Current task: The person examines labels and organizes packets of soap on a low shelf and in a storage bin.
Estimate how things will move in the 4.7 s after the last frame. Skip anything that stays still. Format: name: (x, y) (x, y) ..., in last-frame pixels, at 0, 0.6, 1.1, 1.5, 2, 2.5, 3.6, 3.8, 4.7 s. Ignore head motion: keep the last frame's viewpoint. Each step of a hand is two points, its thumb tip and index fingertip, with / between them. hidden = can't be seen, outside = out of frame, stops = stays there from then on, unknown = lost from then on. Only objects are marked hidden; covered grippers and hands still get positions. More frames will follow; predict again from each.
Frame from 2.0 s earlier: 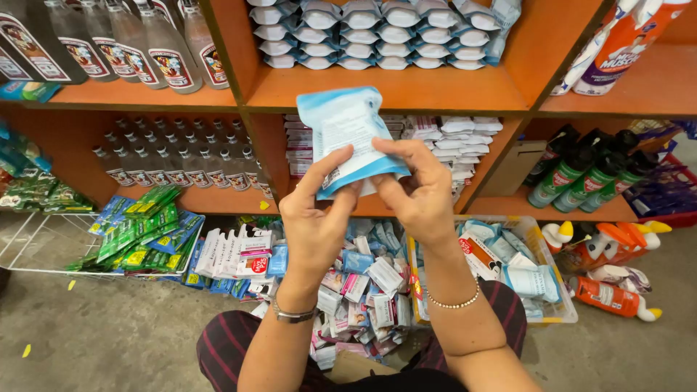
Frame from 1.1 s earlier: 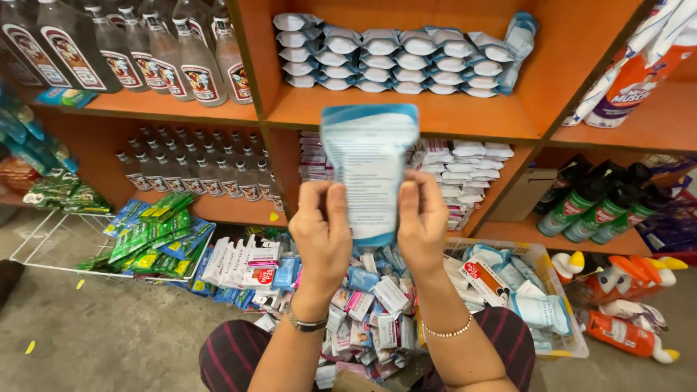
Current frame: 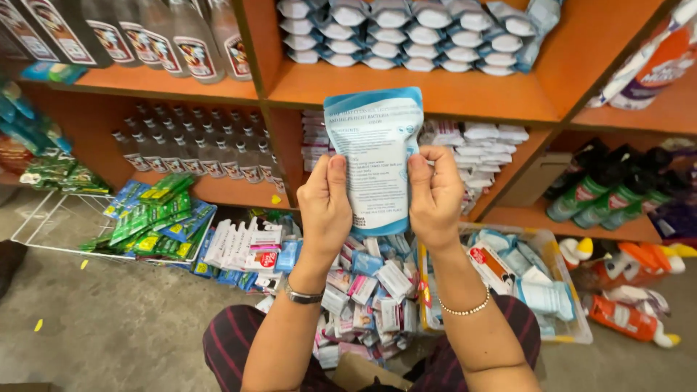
blue and white soap pouch: (375, 161) (375, 179) (377, 181) (382, 206) (385, 210) (384, 226) (369, 231) (376, 226) (389, 233)
left hand: (339, 158)/(346, 177) (345, 174)/(351, 189) (348, 172)/(345, 187) (357, 191)/(352, 203) (356, 201)/(351, 219) (358, 198)/(358, 193) (349, 202)/(347, 215) (361, 204)/(357, 215) (369, 206)/(365, 212)
right hand: (415, 159)/(410, 159) (409, 176)/(405, 176) (412, 180)/(408, 180) (421, 177)/(412, 188) (419, 184)/(420, 196) (418, 190)/(419, 183) (369, 251)/(378, 209) (360, 279)/(374, 203) (414, 197)/(417, 193)

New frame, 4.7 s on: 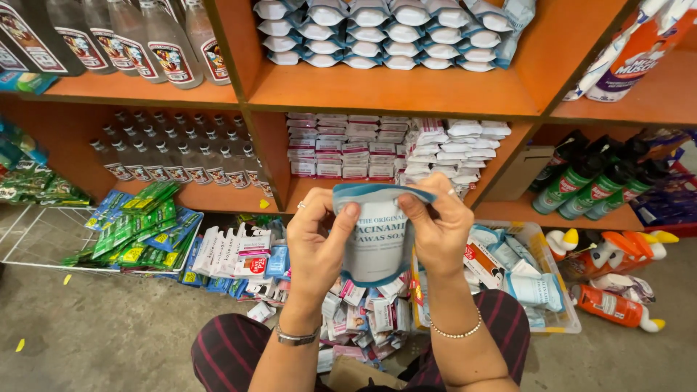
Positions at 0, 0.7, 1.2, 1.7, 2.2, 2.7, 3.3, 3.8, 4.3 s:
blue and white soap pouch: (376, 233) (377, 257) (373, 254) (375, 233) (366, 222) (367, 219) (379, 219) (385, 234) (386, 229)
left hand: (355, 207)/(351, 213) (363, 204)/(362, 197) (366, 206)/(361, 204) (348, 195)/(344, 198) (324, 196)/(325, 205) (327, 199)/(336, 203) (346, 207)/(336, 224) (348, 211)/(354, 222) (354, 218)/(349, 232)
right hand: (400, 197)/(402, 192) (396, 200)/(387, 201) (381, 204)/(382, 200) (413, 192)/(404, 195) (403, 197)/(401, 199) (400, 200)/(403, 209) (422, 198)/(416, 195) (421, 208)/(414, 212) (428, 208)/(416, 210)

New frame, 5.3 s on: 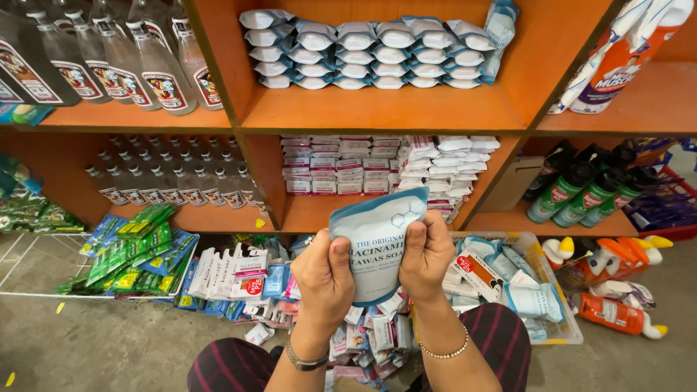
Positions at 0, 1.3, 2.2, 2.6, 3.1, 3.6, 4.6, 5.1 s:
blue and white soap pouch: (376, 246) (373, 226) (367, 192) (376, 182) (374, 186) (361, 202) (367, 234) (367, 242)
left hand: (344, 236)/(343, 247) (337, 224)/(333, 243) (341, 217)/(342, 235) (379, 232)/(342, 228) (372, 232)/(336, 219) (345, 219)/(335, 230) (332, 214)/(331, 228) (328, 218)/(326, 238)
right hand: (415, 226)/(406, 228) (411, 217)/(401, 231) (406, 200)/(402, 220) (417, 195)/(399, 204) (385, 221)/(393, 198) (373, 232)/(381, 209) (402, 210)/(391, 210) (398, 212)/(400, 220)

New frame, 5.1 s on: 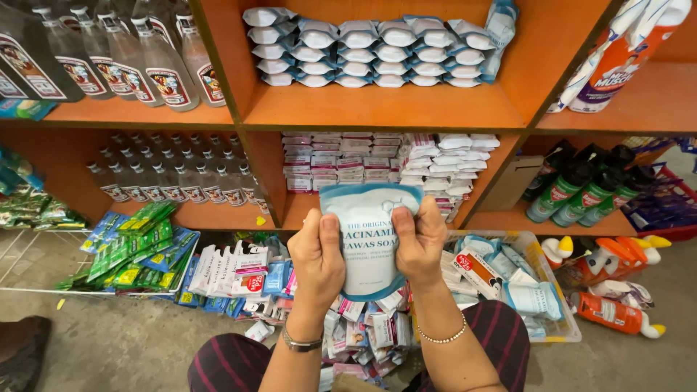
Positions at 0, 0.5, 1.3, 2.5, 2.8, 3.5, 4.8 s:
blue and white soap pouch: (369, 240) (368, 247) (373, 261) (360, 215) (359, 207) (357, 185) (370, 210)
left hand: (332, 216)/(329, 235) (351, 222)/(350, 213) (347, 215)/(350, 209) (329, 196)/(330, 206) (330, 197)/(329, 208) (331, 195)/(331, 214) (346, 205)/(344, 218)
right hand: (400, 211)/(402, 219) (391, 213)/(380, 210) (388, 216)/(384, 210) (383, 189)/(382, 197) (389, 186)/(383, 187) (398, 192)/(386, 203) (394, 191)/(393, 202)

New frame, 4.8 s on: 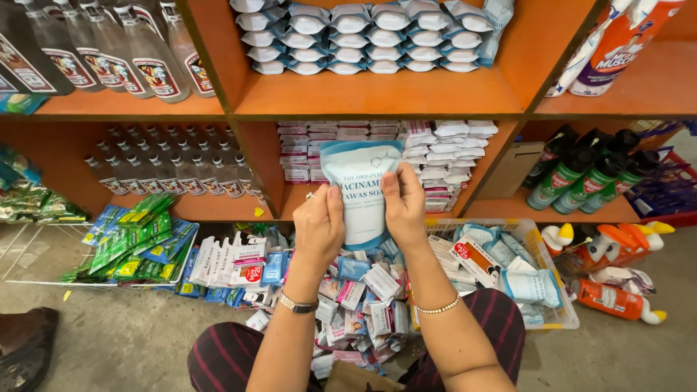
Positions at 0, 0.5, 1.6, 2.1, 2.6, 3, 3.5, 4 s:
blue and white soap pouch: (362, 194) (359, 211) (371, 208) (359, 188) (359, 161) (373, 164) (369, 156) (348, 82)
left hand: (336, 189)/(335, 202) (331, 187)/(328, 208) (339, 189)/(337, 204) (332, 185)/(340, 190) (360, 201)/(353, 173) (362, 211)/(362, 181) (355, 199)/(366, 169) (340, 115)/(335, 93)
right hand: (386, 174)/(385, 185) (384, 179)/(383, 192) (401, 152)/(392, 160) (389, 175)/(375, 184) (385, 155)/(371, 161) (376, 216)/(372, 177) (392, 195)/(378, 176) (378, 117)/(378, 99)

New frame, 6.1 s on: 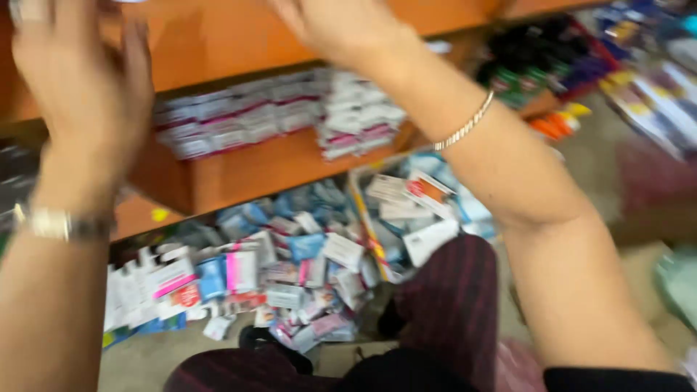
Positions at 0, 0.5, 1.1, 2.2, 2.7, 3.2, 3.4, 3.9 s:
blue and white soap pouch: hidden (416, 173) (413, 182) (332, 201) (319, 318) (305, 308) (312, 323) (286, 286)
left hand: (124, 46)/(123, 29) (402, 197)/(402, 193) (417, 209)/(409, 200) (299, 177)/(293, 181) (276, 266)/(265, 272) (278, 261)/(273, 269) (272, 256)/(261, 260) (216, 247)/(223, 274)

